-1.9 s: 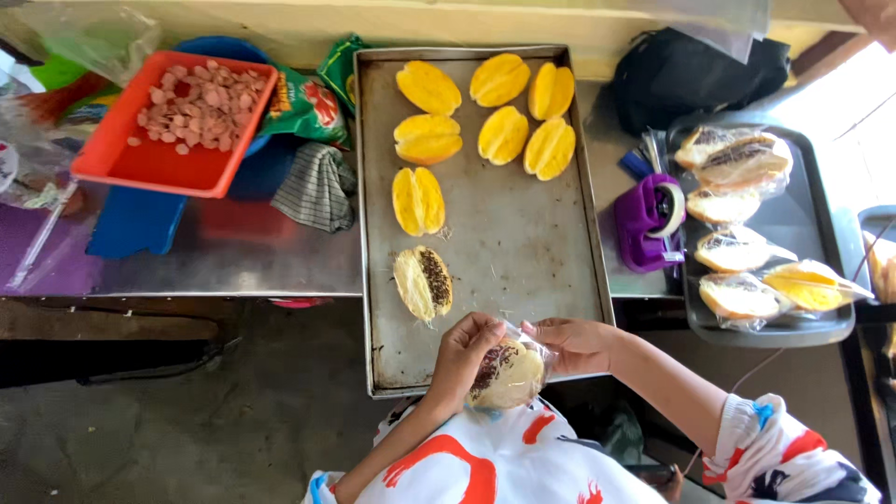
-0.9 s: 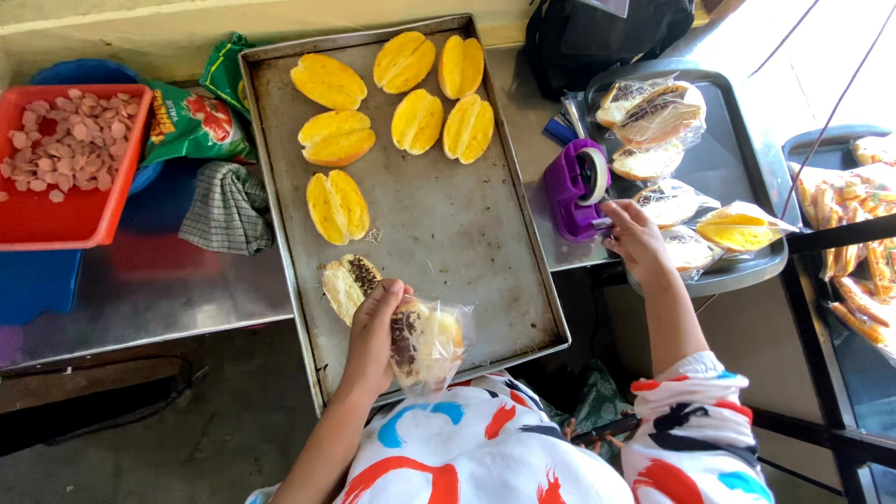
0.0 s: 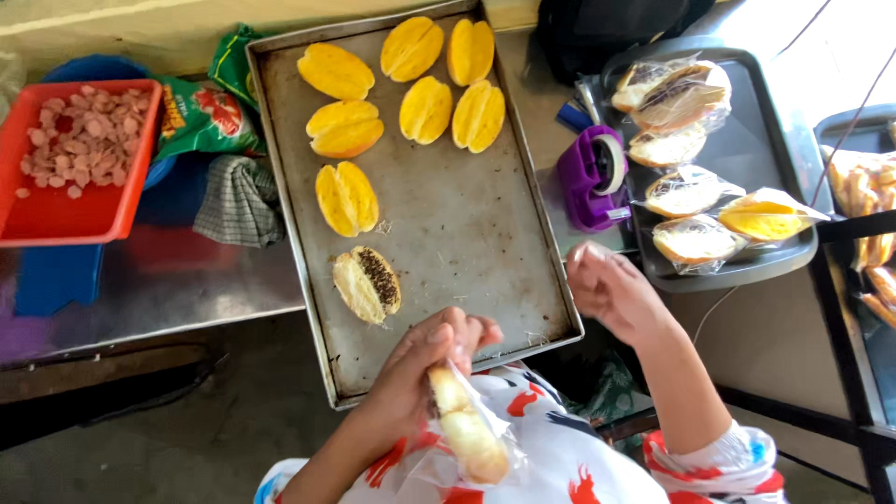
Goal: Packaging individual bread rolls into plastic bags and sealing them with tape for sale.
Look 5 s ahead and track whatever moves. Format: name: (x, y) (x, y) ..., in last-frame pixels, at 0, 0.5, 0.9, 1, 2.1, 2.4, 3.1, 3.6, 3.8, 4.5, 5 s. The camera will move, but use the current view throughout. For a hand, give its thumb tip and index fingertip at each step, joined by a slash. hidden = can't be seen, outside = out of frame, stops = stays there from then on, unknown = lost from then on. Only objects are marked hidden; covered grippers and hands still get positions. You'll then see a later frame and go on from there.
bagged chocolate-sprinkle roll: (466, 424) (478, 446) (483, 447) (485, 434) (747, 151) (754, 150) stops
clear plastic bag: hidden hidden hidden hidden hidden hidden outside (418, 200) (460, 278) (478, 315) (513, 313)
strip of clear tape: (582, 252) (481, 399) hidden hidden hidden hidden hidden hidden hidden hidden hidden
left hand: (447, 332)/(451, 361) (469, 352)/(468, 378) (494, 351)/(487, 381) (496, 337)/(490, 362) (335, 304)/(342, 278) (295, 312)/(300, 286) (256, 352)/(260, 331) (437, 316)/(358, 228) (464, 299)/(450, 250) (501, 359)/(495, 274) (507, 321)/(516, 295)
right hand: (586, 253)/(574, 268) (496, 413)/(509, 427) (489, 430)/(526, 419) (499, 416)/(508, 412) (767, 152)/(736, 148) (796, 76)/(843, 63) outside (494, 222)/(484, 229) (460, 267)/(482, 245) (491, 340)/(464, 330) (486, 337)/(469, 320)

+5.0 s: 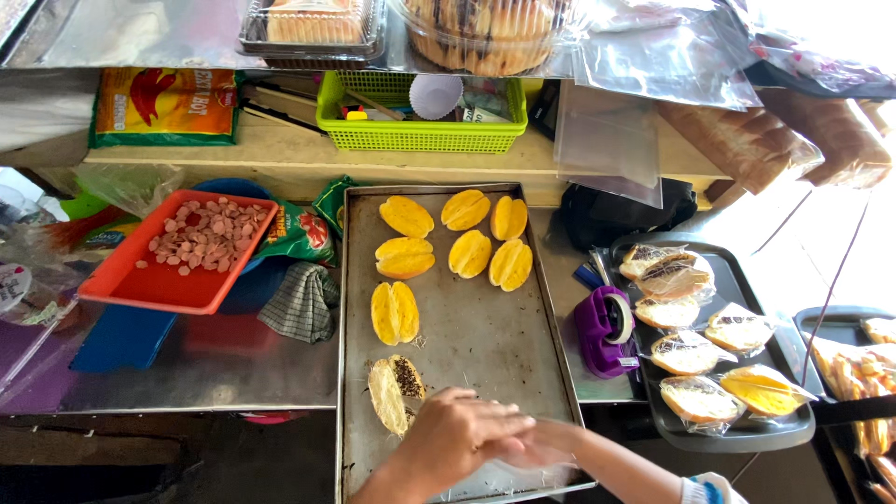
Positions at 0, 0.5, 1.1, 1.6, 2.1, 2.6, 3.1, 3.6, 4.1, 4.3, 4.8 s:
chocolate-sprinkle and cheese roll: (396, 392) (396, 392) (396, 392) (396, 392) (396, 392) (396, 392) (407, 381) (485, 321) (459, 379) (431, 405) (421, 424)
clear plastic bag: (525, 445) (517, 435) (516, 456) (508, 454) (404, 405) (266, 429) (291, 421) (359, 394) (428, 392) (446, 395) (451, 406)
left hand: (525, 443)/(531, 425) (478, 451)/(496, 394) (476, 466)/(500, 406) (455, 447)/(474, 406) (349, 432)/(371, 385) (224, 479)/(246, 424) (251, 461)/(265, 417) (315, 423)/(329, 378) (378, 410)/(391, 360) (400, 414)/(413, 367) (401, 419)/(422, 379)
right hand: (496, 470)/(478, 452) (476, 450)/(453, 420) (487, 492)/(458, 439) (489, 492)/(442, 436) (509, 376)/(481, 368) (437, 409)/(430, 414) (452, 384)/(444, 382) (539, 310)/(520, 308) (503, 333)/(490, 331) (490, 362)/(473, 355) (499, 378)/(475, 362)

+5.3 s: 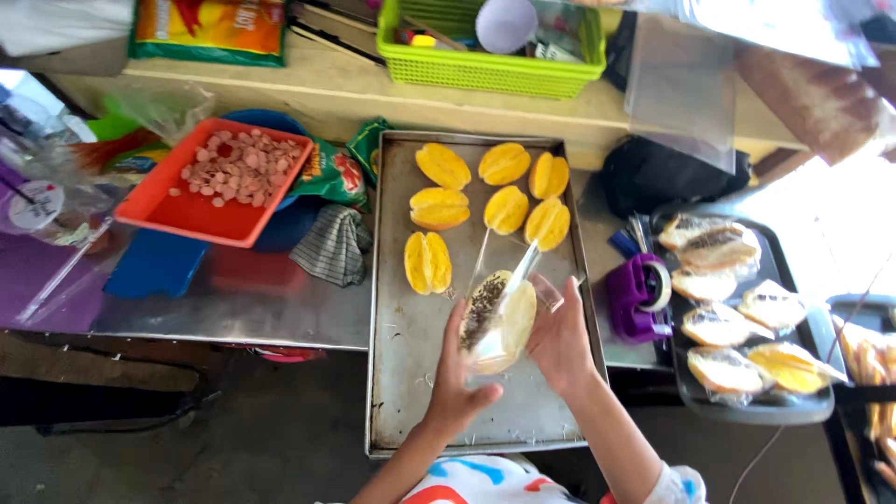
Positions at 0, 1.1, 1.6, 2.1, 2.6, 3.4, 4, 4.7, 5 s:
chocolate-sprinkle and cheese roll: (497, 321) (516, 374) (519, 384) (527, 381) (522, 386) (517, 402) (509, 425) (520, 439) (521, 430)
clear plastic bag: (501, 308) (504, 359) (505, 366) (512, 362) (513, 376) (509, 395) (504, 423) (505, 444) (506, 440)
left hand: (489, 386)/(461, 301) (496, 318)/(502, 305) (501, 324)/(499, 304) (475, 312)/(507, 328) (492, 324)/(509, 332) (504, 348)/(512, 335) (505, 376)/(500, 373) (510, 388)/(511, 383) (503, 386)/(506, 397)
right hand: (575, 282)/(530, 278) (540, 309)/(524, 328) (538, 315)/(513, 339) (537, 316)/(523, 320) (528, 322)/(519, 321) (529, 331)/(524, 321) (524, 366)/(519, 371) (522, 413)/(501, 414) (583, 357)/(574, 358)

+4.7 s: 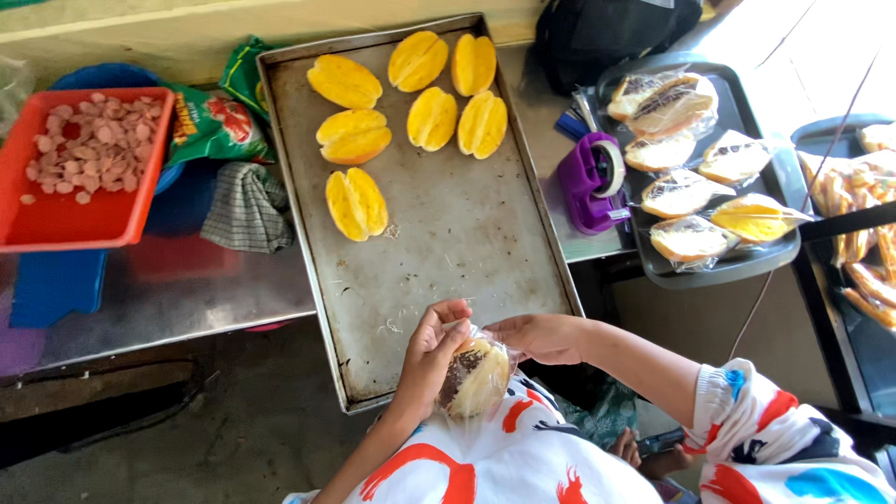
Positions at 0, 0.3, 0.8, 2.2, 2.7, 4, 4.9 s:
chocolate-sprinkle and cheese roll: (475, 379) (469, 377) (460, 355) (492, 430) (490, 397) (688, 96) (708, 84)
clear plastic bag: (475, 375) (471, 374) (464, 357) (496, 433) (492, 402) (691, 94) (710, 82)
bagged chocolate-sprinkle roll: (672, 106) (672, 106) (672, 106) (672, 106) (672, 106) (672, 106) (748, 108)
strip of clear tape: hidden (614, 213) (608, 214) (510, 382) hidden hidden hidden
left hand: (465, 323)/(467, 316) (459, 322)/(466, 330) (439, 297)/(444, 312) (488, 331)/(492, 363) (488, 299)/(494, 330) (315, 348)/(323, 340) (342, 314)/(345, 308)
right hand: (487, 340)/(469, 344) (542, 267)/(533, 269) (617, 204)/(611, 211) (516, 397)/(530, 419) (521, 392)/(498, 383) (726, 89)/(727, 112) (776, 77)/(773, 84)

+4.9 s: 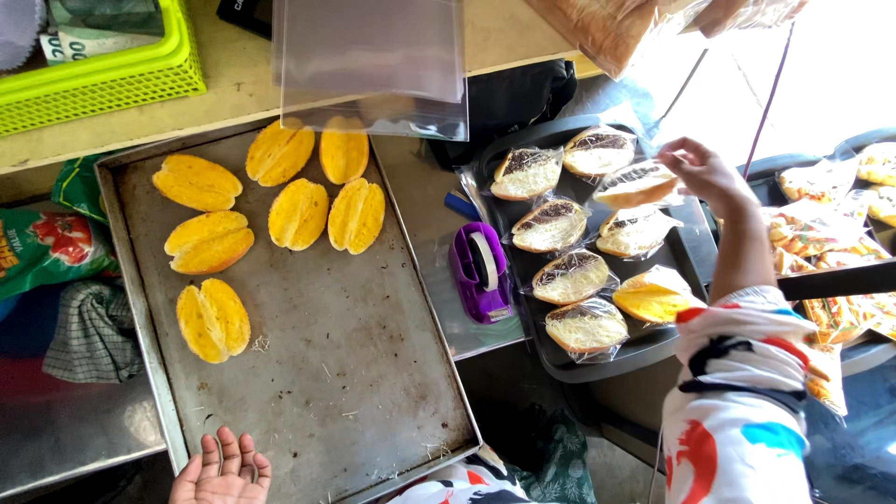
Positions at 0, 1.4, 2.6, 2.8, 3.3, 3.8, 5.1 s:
clear plastic bag: hidden hidden (330, 118) (86, 427) outside outside outside
bagged chocolate-sprinkle roll: (637, 185) hidden hidden (605, 213) stops
left hand: (200, 456)/(209, 443) (205, 462)/(211, 448) outside outside outside outside outside/(187, 475)
right hand: (659, 155)/(659, 160) (579, 197)/(565, 201) (352, 95)/(361, 127) (201, 493)/outside outside outside outside

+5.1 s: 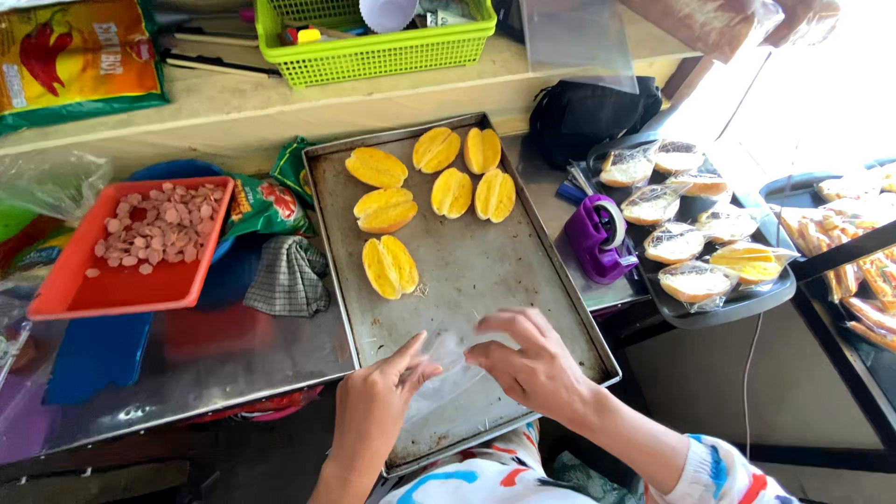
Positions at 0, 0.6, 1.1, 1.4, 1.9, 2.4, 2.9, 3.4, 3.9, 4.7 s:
clear plastic bag: (445, 374) (505, 426) (484, 423) (467, 430) (445, 420) (308, 410) (283, 434) (341, 375) (407, 396) (413, 375)
yellow buttered split roll: (389, 266) (389, 266) (389, 266) (389, 266) (389, 266) (389, 266) (392, 262) (427, 290) (426, 374) (397, 388)
left hand: (440, 376)/(425, 335) (509, 427)/(513, 388) (442, 450)/(458, 389) (424, 452)/(442, 395) (398, 423)/(419, 395) (269, 458)/(283, 411) (232, 496)/(261, 439) (289, 418)/(303, 392) (349, 412)/(373, 362) (361, 408)/(381, 363)
right hand: (477, 363)/(471, 361) (465, 430)/(437, 418) (449, 373)/(418, 343) (438, 426)/(433, 394) (435, 438)/(396, 418) (421, 297)/(410, 297) (418, 273)/(418, 270) (487, 278)/(468, 273) (475, 337)/(455, 342) (522, 296)/(492, 291)

